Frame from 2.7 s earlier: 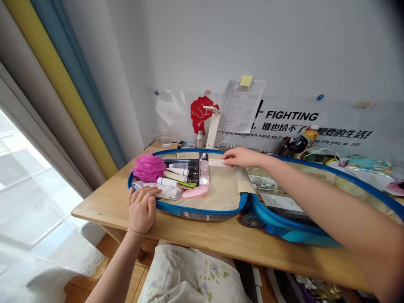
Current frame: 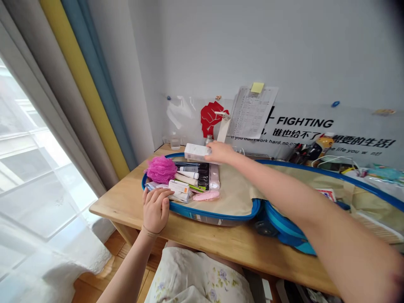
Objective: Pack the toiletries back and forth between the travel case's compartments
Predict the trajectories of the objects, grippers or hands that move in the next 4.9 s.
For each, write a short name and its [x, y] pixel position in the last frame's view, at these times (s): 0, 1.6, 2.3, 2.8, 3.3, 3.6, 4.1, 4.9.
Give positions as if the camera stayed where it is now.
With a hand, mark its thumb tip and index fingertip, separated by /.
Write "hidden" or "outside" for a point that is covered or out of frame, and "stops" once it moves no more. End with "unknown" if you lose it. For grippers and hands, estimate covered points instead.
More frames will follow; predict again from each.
long white carton: [198, 151] [185, 160] stops
black cylindrical bottle: hidden [309, 178] [173, 191] [182, 197] stops
white spray bottle: [287, 191] [287, 191] [287, 191] [287, 191] [278, 186] [278, 177] [195, 171] [188, 183]
left hand: [165, 197]/[173, 193] [165, 197]/[168, 186] [176, 201]/[181, 183] [175, 196]/[181, 186] stops
right hand: [205, 159]/[207, 149] [297, 185]/[287, 171] [181, 201]/[173, 190] [273, 181]/[271, 181] [264, 179]/[269, 180] [280, 180]/[280, 179] [198, 177]/[194, 168] [259, 158]/[254, 161]

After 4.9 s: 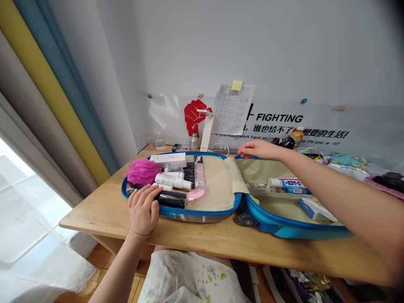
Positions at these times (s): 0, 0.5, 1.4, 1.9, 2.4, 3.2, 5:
silver patterned tube: [259, 187] [257, 182] [163, 171] [176, 174] stops
pack of cotton swabs: [331, 206] [331, 206] [331, 206] [334, 209] [336, 212] [226, 161] [160, 176]
right hand: [239, 153]/[236, 156] [266, 186]/[260, 183] [175, 173]/[170, 167] [231, 149]/[226, 150] [308, 205]/[310, 195] [217, 170]/[213, 152] unknown

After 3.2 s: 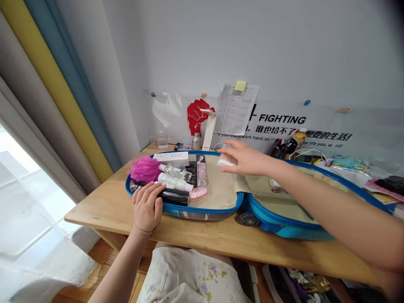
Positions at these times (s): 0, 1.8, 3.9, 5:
pack of cotton swabs: [230, 161] [163, 175] stops
toothpaste tube: [276, 183] hidden [196, 172] [196, 172]
small blue bottle: [299, 190] [299, 190] [286, 179] [206, 172]

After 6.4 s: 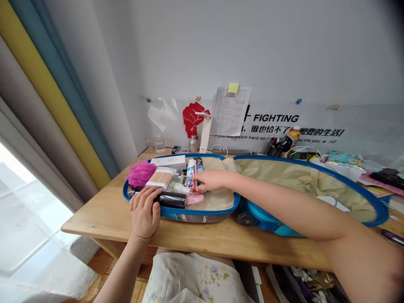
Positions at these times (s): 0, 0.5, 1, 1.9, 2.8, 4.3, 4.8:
white and blue box: [330, 203] [330, 203] [264, 193] [194, 183] [167, 179] stops
left hand: [156, 200]/[161, 189] [156, 201]/[161, 189] [156, 200]/[161, 190] [156, 200]/[161, 188] [209, 212]/[206, 209] [221, 213]/[223, 206] [220, 213]/[221, 206]
right hand: [197, 187]/[194, 185] [283, 168]/[287, 169] unknown

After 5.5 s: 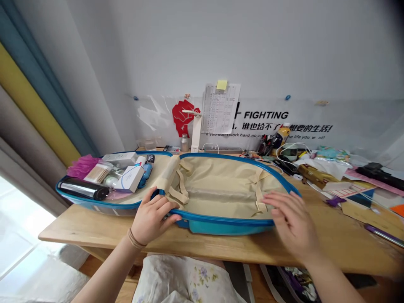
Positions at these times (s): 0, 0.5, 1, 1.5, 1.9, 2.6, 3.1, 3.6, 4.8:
blue travel case: [172, 187] [155, 187] [149, 187] [147, 184] stops
white and blue box: [131, 178] [131, 178] [131, 178] [115, 174] [153, 182] [231, 199] [236, 200] [242, 200] [234, 200]
left hand: [180, 213]/[177, 209] [161, 210]/[161, 205] [147, 206]/[156, 198] [127, 174]/[107, 169] unknown
right hand: [273, 206]/[260, 201] [250, 202]/[240, 200] [263, 200]/[248, 198] [263, 200]/[249, 198] [263, 199]/[247, 197] [264, 203]/[249, 194] stops

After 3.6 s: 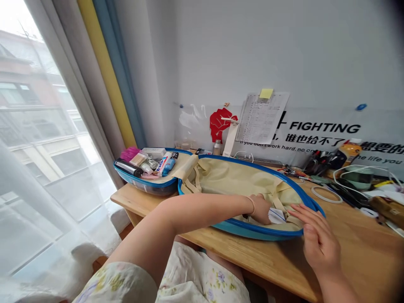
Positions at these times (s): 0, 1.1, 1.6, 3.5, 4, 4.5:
long white carton: [153, 152] [160, 150] [164, 136] [230, 201] [222, 199] [222, 199]
white and blue box: [276, 216] [265, 213] stops
left hand: [273, 226]/[270, 207] [161, 152]/[160, 148] [165, 138]/[161, 133] [236, 205]/[240, 191] unknown

